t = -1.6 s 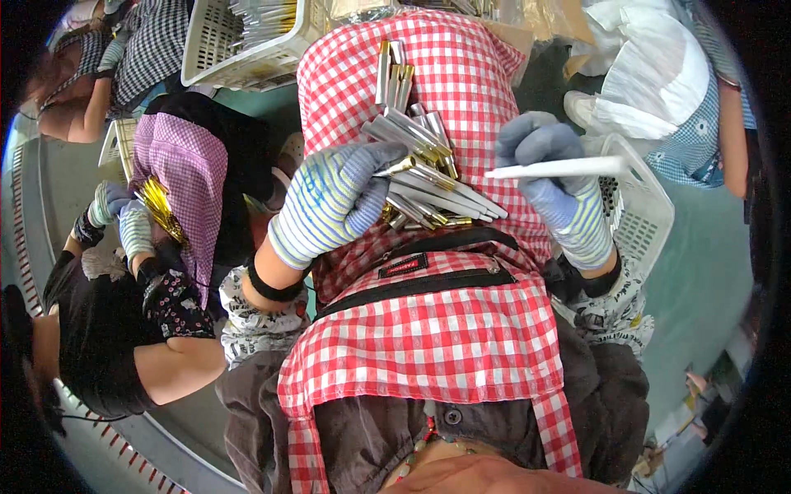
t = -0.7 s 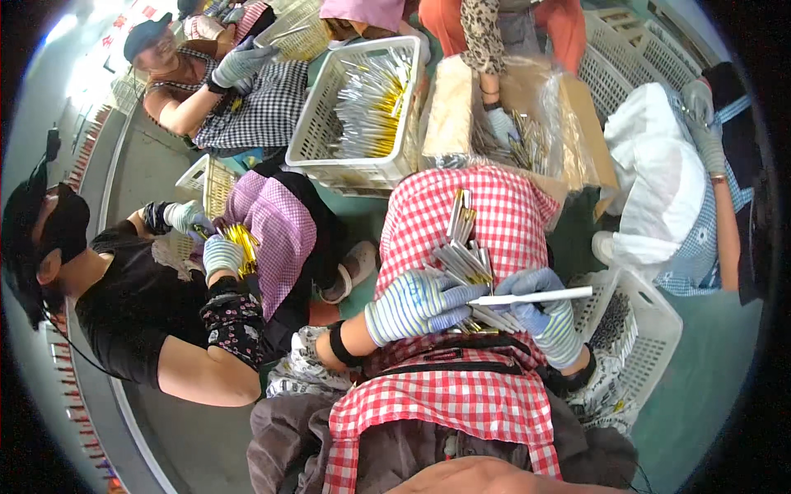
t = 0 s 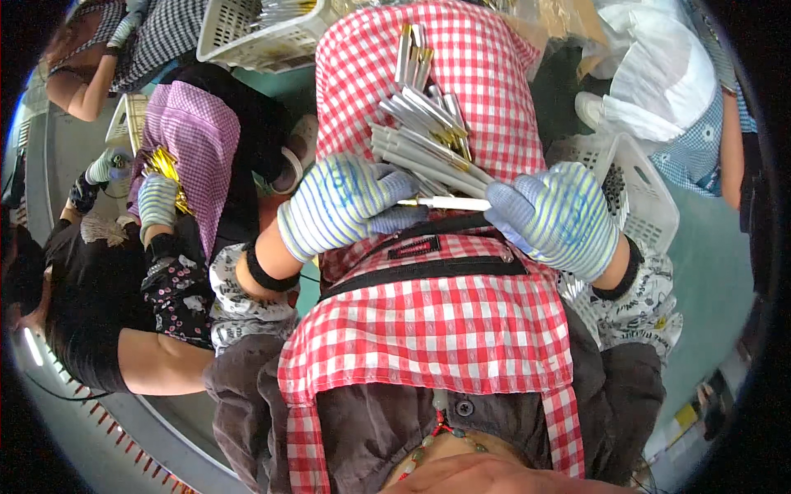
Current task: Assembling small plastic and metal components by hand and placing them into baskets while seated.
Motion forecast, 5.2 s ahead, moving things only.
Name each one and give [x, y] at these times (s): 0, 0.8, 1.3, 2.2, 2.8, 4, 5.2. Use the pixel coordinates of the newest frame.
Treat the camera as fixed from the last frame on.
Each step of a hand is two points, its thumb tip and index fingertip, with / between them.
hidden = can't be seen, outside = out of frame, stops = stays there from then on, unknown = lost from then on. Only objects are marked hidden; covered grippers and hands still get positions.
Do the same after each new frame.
white pen barrel: [492, 206] [529, 220] hidden hidden hidden hidden hidden
silver cap with gold band: [400, 201] [475, 212] hidden hidden hidden hidden hidden
white pen barrel: hidden hidden hidden [463, 172] [473, 164] [494, 211] hidden
silver cap with gold band: hidden hidden hidden hidden [390, 150] [423, 203] hidden
left hand: [409, 220]/[405, 190] [468, 230]/[482, 198] [406, 184]/[437, 161] [414, 176]/[438, 146] [374, 160]/[388, 131] [412, 216]/[426, 185] [438, 166]/[476, 142]
right hand: [495, 215]/[503, 200] [534, 227]/[530, 207] [577, 300]/[578, 299] [483, 179]/[476, 151] [522, 174]/[508, 152] [494, 216]/[499, 206] [568, 279]/[574, 280]

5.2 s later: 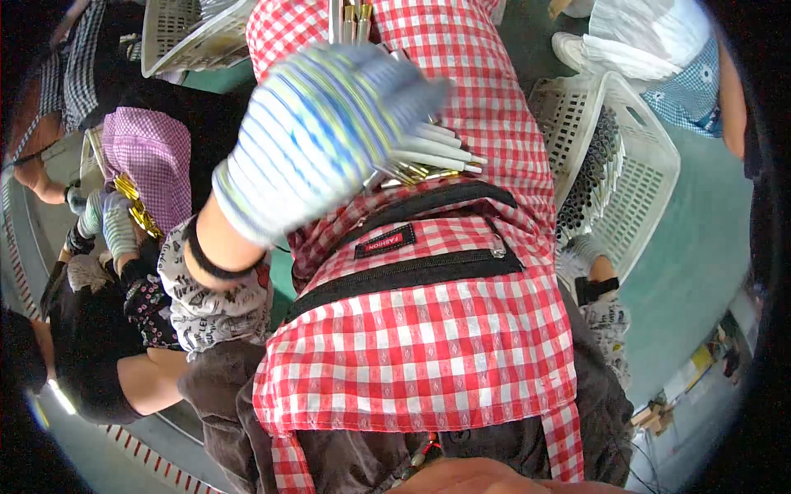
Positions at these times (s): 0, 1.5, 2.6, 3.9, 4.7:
white pen barrel: hidden [461, 156] [492, 184] hidden hidden
silver cap with gold band: hidden [369, 159] [396, 181] hidden hidden
left hand: [396, 141]/[442, 104] [338, 154]/[366, 121] [355, 162]/[383, 128] [363, 140]/[398, 104] [339, 105]/[360, 64]
right hand: [563, 241]/[570, 241] [495, 174]/[491, 144] [501, 198]/[503, 182] [565, 253]/[554, 243] [413, 150]/[403, 126]

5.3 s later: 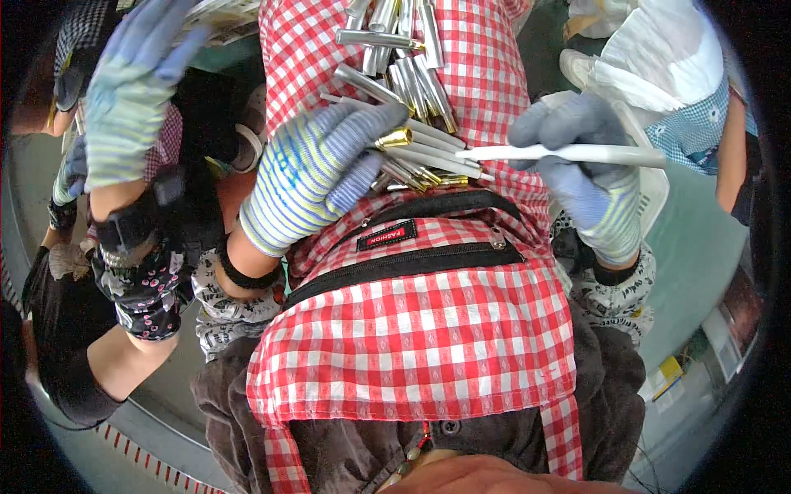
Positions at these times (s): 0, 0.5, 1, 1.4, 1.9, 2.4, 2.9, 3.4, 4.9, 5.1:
white pen barrel: [562, 153] [535, 174] [488, 197] [470, 204] [567, 185] hidden hidden hidden hidden hidden
silver cap with gold band: [383, 141] [396, 164] [389, 190] [393, 198] [528, 178] hidden hidden hidden hidden hidden
left hand: [369, 154]/[399, 111] [389, 184]/[409, 134] [383, 204]/[407, 161] [390, 209]/[412, 173] [414, 174]/[445, 130] [352, 123]/[385, 93] [352, 120]/[375, 95] [342, 114]/[361, 86] [403, 43]/[415, 9] [400, 64]/[415, 36]
right hand: [525, 162]/[531, 144] [555, 193]/[539, 164] [507, 206]/[512, 187] [477, 213]/[475, 205] [577, 199]/[585, 171] [582, 193]/[594, 171] [556, 192]/[562, 179] [548, 228]/[552, 220] [434, 142]/[432, 127] [434, 140]/[428, 120]

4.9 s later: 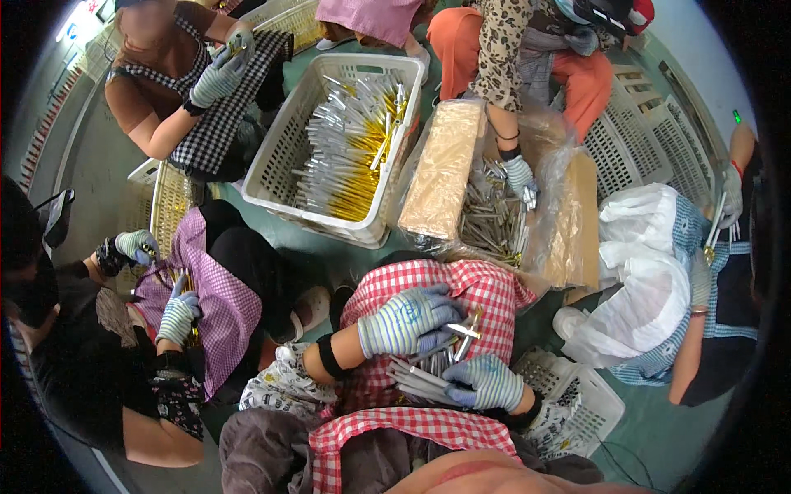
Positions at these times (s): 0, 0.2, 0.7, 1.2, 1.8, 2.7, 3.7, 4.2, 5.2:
white pen barrel: hidden hidden [468, 348] [503, 345] [497, 374] [473, 398] [489, 411] hidden hidden
silver cap with gold band: hidden hidden hidden [410, 348] [405, 360] [406, 376] [442, 404] hidden hidden
left hand: [447, 338]/[459, 319] [441, 348]/[453, 334] [430, 339]/[440, 323] [397, 367]/[412, 335] [391, 367]/[406, 349] [385, 380]/[412, 362] [413, 407]/[435, 388] [398, 363]/[426, 353] [394, 364]/[413, 351]
right hand: [446, 392]/[446, 381] [446, 390]/[444, 376] [459, 386]/[452, 376] [497, 360]/[491, 351] [502, 381]/[504, 367] [507, 419]/[484, 398] [476, 415]/[478, 405] [510, 468]/[510, 465] [497, 463]/[502, 459]

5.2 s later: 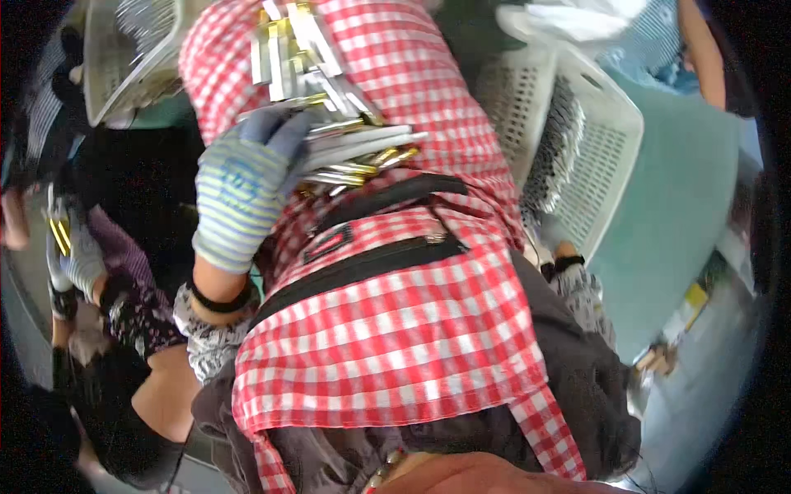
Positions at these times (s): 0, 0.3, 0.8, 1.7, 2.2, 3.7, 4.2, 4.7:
white pen barrel: hidden hidden [302, 143] [347, 151] [369, 140] hidden hidden hidden
silver cap with gold band: hidden [327, 137] [237, 216] [264, 177] [286, 172] hidden hidden hidden
left hand: [295, 153]/[302, 119] [297, 153]/[296, 125] [252, 232]/[246, 212] [260, 194]/[251, 157] [275, 190]/[268, 151] [286, 183]/[299, 145] [293, 183]/[303, 150] [282, 198]/[292, 175]
right hand: [534, 222]/[537, 214] [527, 134]/[524, 126] [335, 171]/[323, 151] [381, 145]/[367, 130] [383, 152]/[379, 132] [545, 216]/[550, 212] [548, 203]/[545, 194] [286, 158]/[256, 137]

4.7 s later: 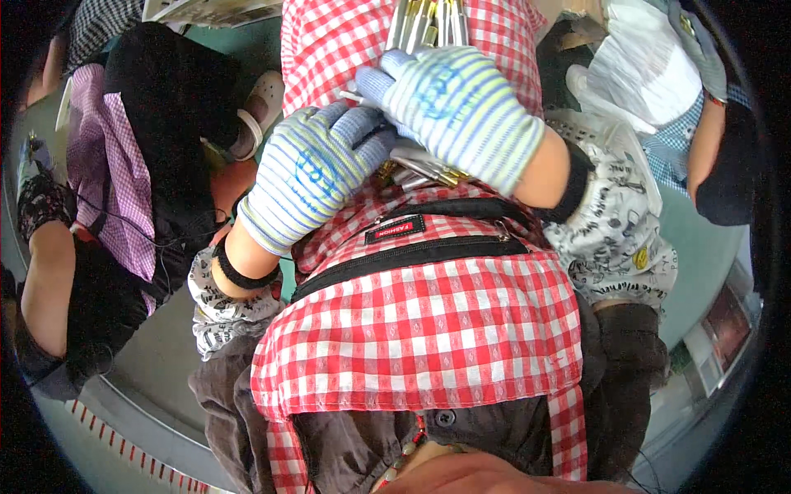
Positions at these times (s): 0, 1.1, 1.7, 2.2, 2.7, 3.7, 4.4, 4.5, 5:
white pen barrel: hidden [452, 137] [548, 160] [504, 168] [503, 181] hidden hidden hidden hidden
silver cap with gold band: hidden [358, 132] [386, 153] [406, 155] [425, 170] hidden hidden hidden hidden
left hand: [361, 155]/[384, 136] [319, 158]/[339, 111] [367, 171]/[371, 141] [381, 172]/[385, 136] [388, 181]/[410, 144] [371, 142]/[403, 114] [370, 138]/[398, 108] [361, 129]/[387, 96] [370, 134]/[386, 103]
right hand: [387, 117]/[369, 78] [453, 146]/[457, 128] [585, 163]/[586, 141] [530, 183]/[520, 160] [504, 190]/[498, 187] [554, 253]/[555, 252] [522, 265]/[520, 256] [535, 254]/[530, 249] [484, 142]/[491, 112]

